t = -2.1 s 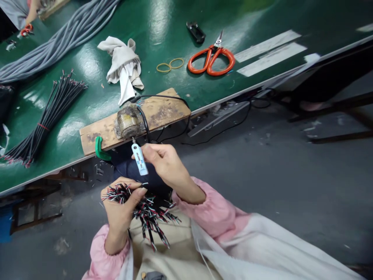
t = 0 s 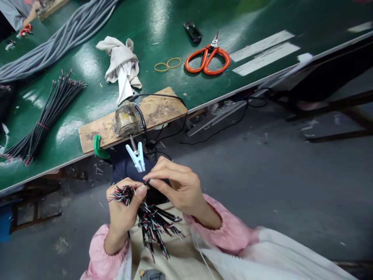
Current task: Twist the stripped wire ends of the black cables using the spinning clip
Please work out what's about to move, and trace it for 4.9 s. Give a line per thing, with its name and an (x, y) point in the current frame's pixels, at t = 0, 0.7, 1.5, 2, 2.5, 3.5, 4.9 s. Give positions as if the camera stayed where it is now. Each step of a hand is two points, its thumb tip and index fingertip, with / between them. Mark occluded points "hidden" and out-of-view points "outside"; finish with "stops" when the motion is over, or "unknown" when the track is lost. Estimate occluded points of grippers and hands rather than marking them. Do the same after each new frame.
loose bunch of black cables with stripped ends: (143, 212) (138, 201) (146, 211) (147, 211) (142, 209) (135, 203) (145, 214)
left hand: (144, 183)/(146, 194) (145, 179)/(138, 184) (152, 183)/(151, 195) (147, 187)/(147, 192) (140, 183)/(142, 190) (142, 183)/(137, 185) (148, 189)/(145, 194)
right hand: (146, 178)/(140, 184) (137, 143)/(124, 158) (147, 176)/(145, 182) (149, 197)/(141, 186) (144, 177)/(146, 187) (131, 145)/(132, 161) (151, 180)/(153, 190)

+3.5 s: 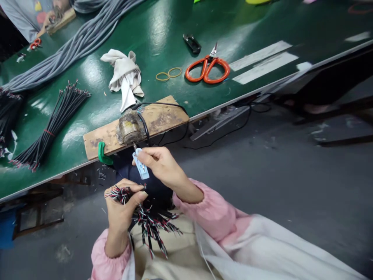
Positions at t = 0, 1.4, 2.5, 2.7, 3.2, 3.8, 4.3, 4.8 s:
loose bunch of black cables with stripped ends: (140, 211) (149, 222) (146, 218) (146, 219) (143, 215) (145, 209) (154, 219) (155, 216)
left hand: (146, 190)/(142, 192) (153, 196)/(149, 201) (149, 190)/(150, 199) (147, 190)/(148, 198) (149, 191)/(145, 193) (147, 186)/(146, 189) (165, 197)/(149, 206) (152, 194)/(147, 199)
right hand: (136, 153)/(136, 168) (156, 188)/(158, 198) (151, 182)/(148, 194) (149, 183)/(147, 190) (142, 153)/(145, 169) (150, 146)/(140, 166) (141, 199)/(141, 201) (148, 182)/(153, 194)

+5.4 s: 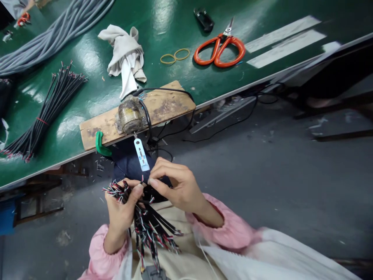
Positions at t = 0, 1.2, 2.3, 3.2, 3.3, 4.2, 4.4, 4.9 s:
loose bunch of black cables with stripped ends: (143, 212) (142, 212) (140, 200) (147, 207) (147, 211) (143, 215) (141, 214) (141, 212)
left hand: (142, 181)/(143, 186) (140, 182)/(140, 186) (141, 180)/(135, 180) (147, 190)/(143, 185) (142, 187)/(141, 187) (145, 187)/(143, 190) (144, 186)/(141, 189) (143, 182)/(142, 188)
right hand: (147, 177)/(149, 188) (146, 172)/(140, 177) (134, 137)/(134, 158) (145, 171)/(149, 179) (145, 175)/(147, 183) (149, 176)/(145, 186) (146, 175)/(140, 181) (141, 180)/(146, 187)

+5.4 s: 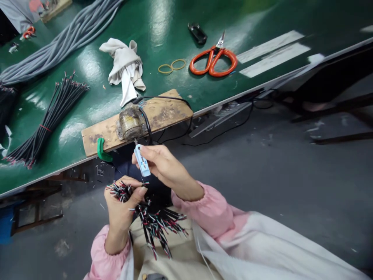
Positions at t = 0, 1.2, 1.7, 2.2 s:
loose bunch of black cables with stripped ends: (145, 211) (147, 230) (147, 224) (145, 218)
left hand: (146, 185)/(142, 189) (153, 198)/(147, 200) (143, 189)/(141, 200) (147, 190)/(145, 191)
right hand: (137, 145)/(134, 165) (145, 186)/(140, 193) (143, 185)/(142, 193) (145, 157)/(138, 169)

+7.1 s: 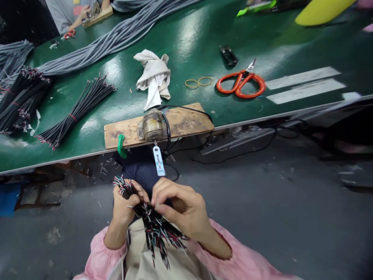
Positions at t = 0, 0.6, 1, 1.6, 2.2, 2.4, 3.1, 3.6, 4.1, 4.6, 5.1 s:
loose bunch of black cables with stripped ends: (147, 215) (149, 227) (151, 214) (155, 204) (155, 208) (160, 210) (157, 212) (160, 209) (159, 201) (162, 213) (164, 217)
left hand: (142, 195)/(140, 194) (151, 200)/(149, 206) (158, 191)/(153, 193) (160, 182)/(157, 183) (164, 187)/(160, 187) (157, 187)/(161, 193) (162, 189)/(155, 198) (170, 191)/(162, 193) (166, 177)/(159, 185) (169, 187)/(165, 204) (162, 189)/(160, 197)
right hand: (152, 204)/(153, 211) (148, 189)/(150, 197) (158, 170)/(157, 178) (157, 144)/(155, 164) (170, 161)/(165, 177) (163, 175)/(165, 188) (165, 180)/(158, 186) (164, 163)/(159, 175) (164, 143)/(153, 166) (165, 171)/(165, 179) (167, 181)/(165, 189)

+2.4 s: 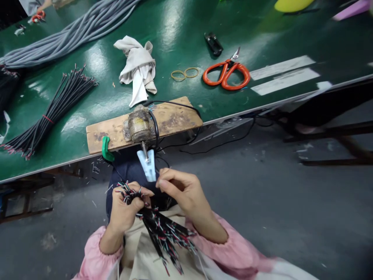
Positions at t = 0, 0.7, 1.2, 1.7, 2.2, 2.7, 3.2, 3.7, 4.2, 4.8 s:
loose bunch of black cables with stripped ends: (152, 219) (149, 224) (152, 219) (151, 210) (154, 223) (156, 228) (153, 224) (150, 213) (155, 219) (154, 240)
left hand: (147, 196)/(152, 198) (153, 198)/(146, 205) (161, 197)/(153, 200) (156, 183)/(149, 190) (159, 195)/(157, 210) (153, 197)/(151, 203) (157, 197)/(154, 198) (151, 184)/(149, 187) (157, 198)/(155, 198) (152, 206)/(148, 217)
right hand: (153, 180)/(156, 193) (155, 188)/(149, 192) (153, 169)/(149, 179) (151, 147)/(141, 171) (155, 176)/(155, 183) (157, 188)/(156, 196) (154, 169)/(147, 178) (152, 149)/(138, 170) (159, 170)/(153, 176) (155, 201)/(140, 196)

